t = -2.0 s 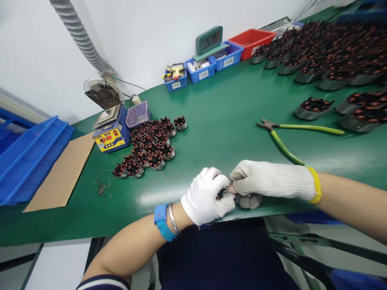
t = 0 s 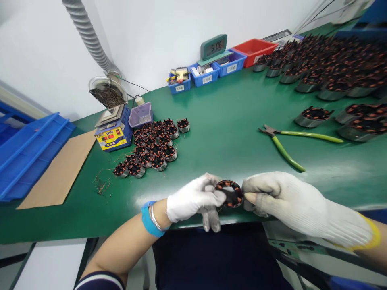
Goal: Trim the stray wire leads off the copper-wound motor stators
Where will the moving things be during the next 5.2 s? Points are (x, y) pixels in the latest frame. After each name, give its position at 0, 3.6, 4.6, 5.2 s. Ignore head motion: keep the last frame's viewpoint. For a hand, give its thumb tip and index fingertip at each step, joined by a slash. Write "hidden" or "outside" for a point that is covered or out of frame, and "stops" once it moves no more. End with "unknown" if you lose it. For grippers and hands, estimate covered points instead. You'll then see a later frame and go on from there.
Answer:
green-handled cutting pliers: (275, 134) (219, 192) (226, 191) (233, 184)
copper-wound motor stator: (229, 194) (201, 177) (195, 184) (245, 110)
left hand: (231, 195)/(229, 191) (206, 176)/(204, 180) (207, 200)/(195, 177) (201, 163)/(199, 146)
right hand: (236, 195)/(256, 208) (224, 201)/(209, 186) (241, 200)/(223, 181) (245, 194)/(237, 179)

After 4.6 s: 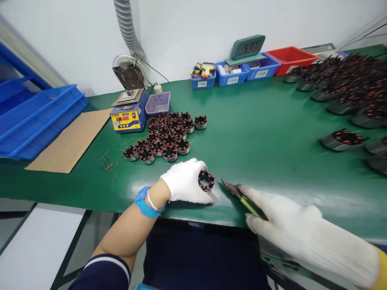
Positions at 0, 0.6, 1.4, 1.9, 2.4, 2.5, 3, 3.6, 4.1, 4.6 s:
green-handled cutting pliers: (238, 194) (244, 189) (277, 170) (279, 167) stops
copper-wound motor stator: (206, 180) (281, 116) stops
copper-wound motor stator: (183, 147) (183, 147) (225, 185) (226, 184) (230, 191) (231, 193) (224, 185) (229, 191) (233, 198) (230, 197)
left hand: (215, 198)/(206, 174) (217, 161)/(218, 144) (237, 214)/(220, 153) (228, 197)/(230, 165) (233, 196)/(231, 177) (232, 197)/(232, 178) (241, 199)/(225, 166) (238, 206)/(233, 161) (239, 214)/(232, 158) (235, 214)/(234, 189)
right hand: (250, 207)/(233, 184) (255, 202)/(248, 185) (256, 184)/(259, 171) (236, 200)/(234, 176) (235, 205)/(247, 204) (237, 195)/(250, 202) (242, 191)/(252, 200) (250, 181)/(241, 167) (251, 191)/(235, 177) (238, 209)/(238, 176)

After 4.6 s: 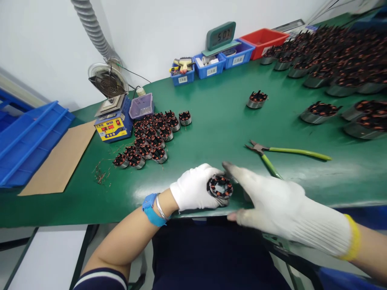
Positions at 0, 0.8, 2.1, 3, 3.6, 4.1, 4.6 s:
copper-wound motor stator: (220, 187) (218, 184) (222, 189) (219, 188) (221, 182) (226, 189) (223, 200)
left hand: (227, 203)/(223, 179) (227, 191)/(222, 178) (226, 192)/(225, 186) (237, 215)/(225, 170) (226, 181)/(219, 172) (211, 165)/(212, 180) (223, 173)/(222, 181)
right hand: (228, 197)/(225, 165) (231, 182)/(234, 192) (226, 182)/(242, 193) (222, 191)/(235, 199) (226, 183)/(238, 196) (236, 189)/(257, 205) (232, 192)/(255, 205)

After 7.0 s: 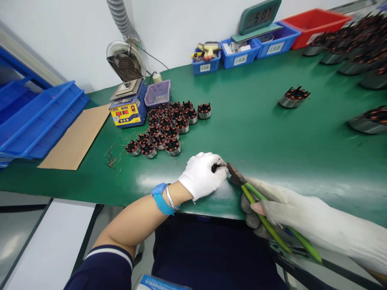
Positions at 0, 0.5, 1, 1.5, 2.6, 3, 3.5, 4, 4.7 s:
green-handled cutting pliers: (243, 184) (243, 184) (256, 177) (262, 168) (265, 167) (303, 151) stops
copper-wound motor stator: (216, 168) (216, 169) (213, 171) (329, 98) stops
copper-wound motor stator: (173, 147) (173, 147) (173, 147) (173, 147) (205, 156) (231, 164) (229, 180) stops
left hand: (224, 168)/(221, 170) (224, 169)/(222, 172) (224, 186)/(214, 165) (237, 167)/(230, 131) (218, 166)/(211, 146) (232, 181)/(231, 141) (226, 194)/(240, 162) (235, 190)/(231, 170) (243, 189)/(236, 171)
right hand: (244, 197)/(226, 180) (244, 202)/(230, 193) (265, 192)/(260, 172) (254, 170)/(252, 145) (262, 180)/(258, 158) (238, 186)/(238, 170) (242, 199)/(243, 177) (243, 185)/(247, 196) (246, 186)/(256, 195)

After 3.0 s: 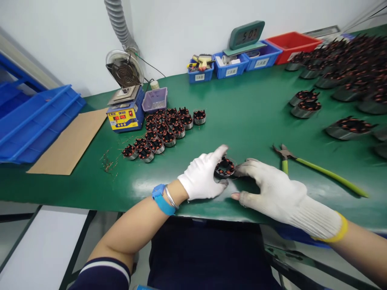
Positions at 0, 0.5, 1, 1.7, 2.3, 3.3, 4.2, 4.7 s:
copper-wound motor stator: (224, 168) (223, 183) (225, 181) (225, 181) (227, 185) (231, 195) (221, 180) (227, 184)
left hand: (226, 183)/(224, 145) (221, 196)/(233, 165) (229, 192)/(225, 173) (236, 191)/(230, 174) (233, 202)/(233, 160) (231, 209)/(235, 160) (229, 194)/(223, 178) (234, 192)/(231, 181)
right hand: (232, 188)/(231, 173) (236, 201)/(236, 179) (236, 187)/(240, 198) (239, 188)/(248, 196) (245, 174)/(244, 177) (248, 181)/(235, 170) (239, 182)/(231, 183) (244, 181)/(245, 192)

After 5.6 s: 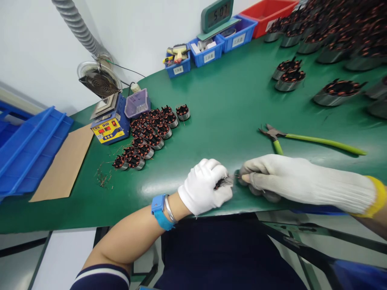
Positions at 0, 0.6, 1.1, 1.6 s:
left hand: (228, 184)/(224, 182) (227, 184)/(224, 183) (234, 194)/(225, 170) (219, 168)/(221, 176)
right hand: (238, 178)/(246, 186) (233, 176)/(234, 174) (218, 187)/(232, 188) (230, 178)/(245, 194)

